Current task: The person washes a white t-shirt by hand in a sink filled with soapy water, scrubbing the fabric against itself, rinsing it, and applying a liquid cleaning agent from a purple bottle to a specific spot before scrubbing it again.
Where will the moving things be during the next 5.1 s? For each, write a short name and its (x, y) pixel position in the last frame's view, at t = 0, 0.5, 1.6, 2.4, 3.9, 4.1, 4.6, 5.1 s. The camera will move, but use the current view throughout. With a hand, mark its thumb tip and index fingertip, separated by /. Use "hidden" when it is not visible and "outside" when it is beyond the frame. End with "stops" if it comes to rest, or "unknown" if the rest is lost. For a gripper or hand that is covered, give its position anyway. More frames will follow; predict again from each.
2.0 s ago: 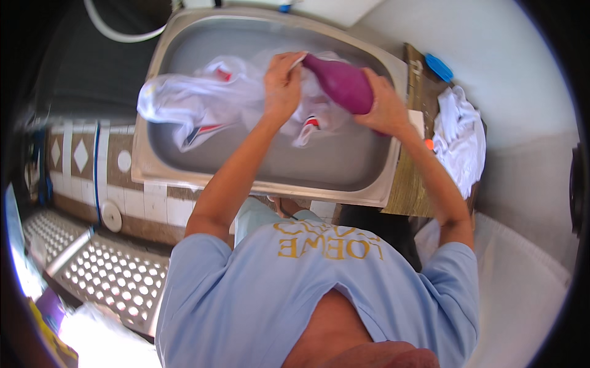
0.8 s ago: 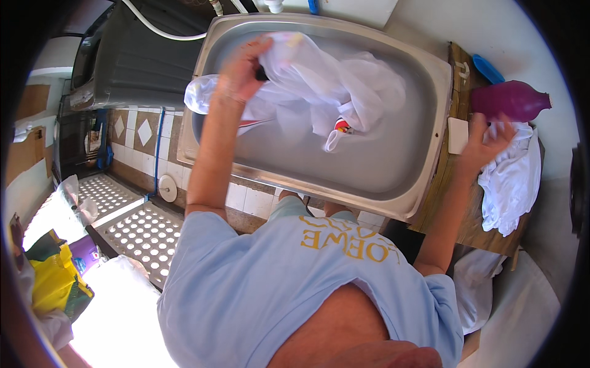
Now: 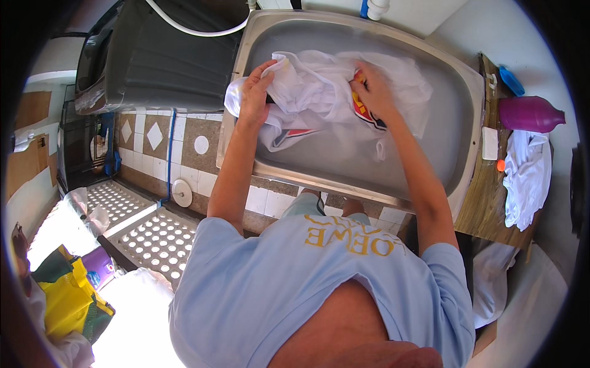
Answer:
white logo shirt with striped trim: (327, 97) (394, 249) stops
white logo t-shirt with yellow stain: (527, 184) (527, 184) (533, 185) (528, 286) (419, 321) (425, 333) (386, 326) (381, 313)
left hand: (272, 74)/(277, 63) (409, 119)/(416, 112) (419, 116)/(417, 115) (501, 223)/(511, 213) (484, 316)/(483, 312) (472, 333)/(474, 325) (368, 330)/(372, 324) (415, 328)/(412, 318)
right hand: (358, 80)/(361, 63) (448, 101)/(441, 100) (555, 184)/(554, 182) unknown

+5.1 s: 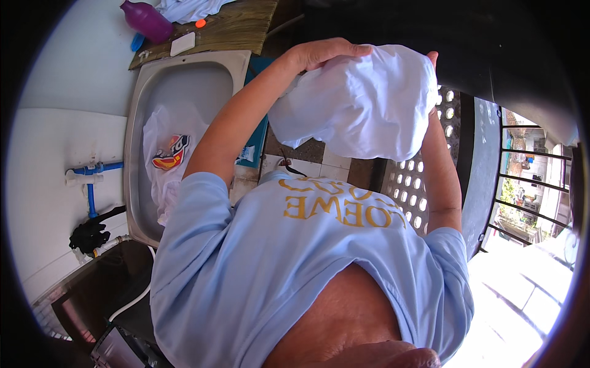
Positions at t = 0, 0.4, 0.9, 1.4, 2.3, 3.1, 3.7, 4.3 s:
white logo t-shirt with yellow stain: (360, 101) (353, 77) (371, 83) (376, 83) (377, 109) (383, 124) (372, 126) (397, 113)
left hand: (367, 51)/(369, 58) (328, 53)/(326, 42) (318, 44)/(315, 26) (336, 29)/(331, 25) (397, 166)/(403, 142) (410, 187)/(419, 153) (405, 193)/(419, 158) (377, 155)/(391, 127)
right hand: (428, 57)/(382, 55) (428, 60)/(415, 57) (439, 60)/(420, 37) (427, 63)/(428, 49) (428, 77)/(415, 61) (422, 71)/(413, 62) (418, 70)/(404, 70) (451, 75)/(439, 70)

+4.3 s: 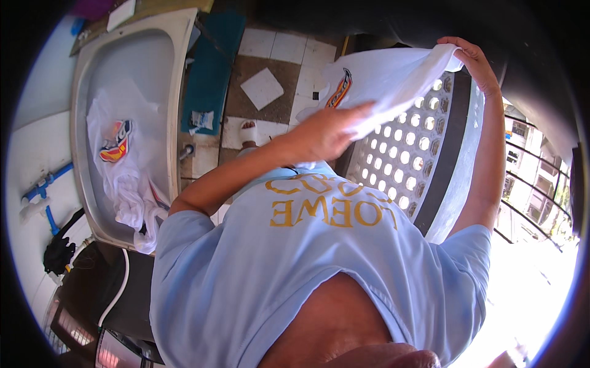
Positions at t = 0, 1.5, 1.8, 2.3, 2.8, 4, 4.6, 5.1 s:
white logo t-shirt with yellow stain: (383, 85) (356, 45) (376, 27) outside (336, 26) outside (236, 12) (123, 45)
left hand: (354, 135)/(376, 104) (411, 149)/(431, 97) (365, 74)/(360, 36) outside outside outside unknown
right hand: (453, 52)/(440, 42) outside outside unknown

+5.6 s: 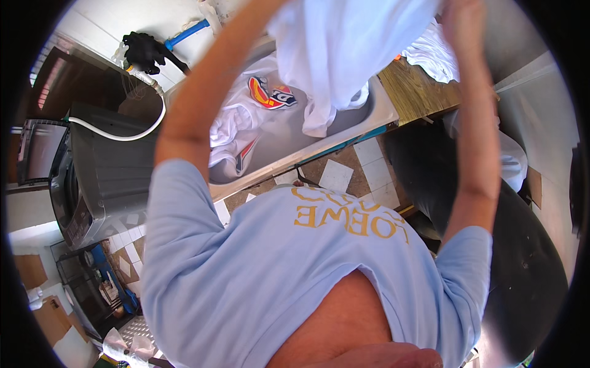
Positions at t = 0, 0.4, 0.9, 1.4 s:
white logo t-shirt with yellow stain: (346, 51) (307, 86) (288, 93) (309, 89)
left hand: outside (314, 76)/(309, 71) (307, 85)/(302, 77) (285, 66)/(292, 65)
right hand: outside (322, 71)/(326, 71) (308, 85)/(310, 83) (330, 59)/(325, 59)

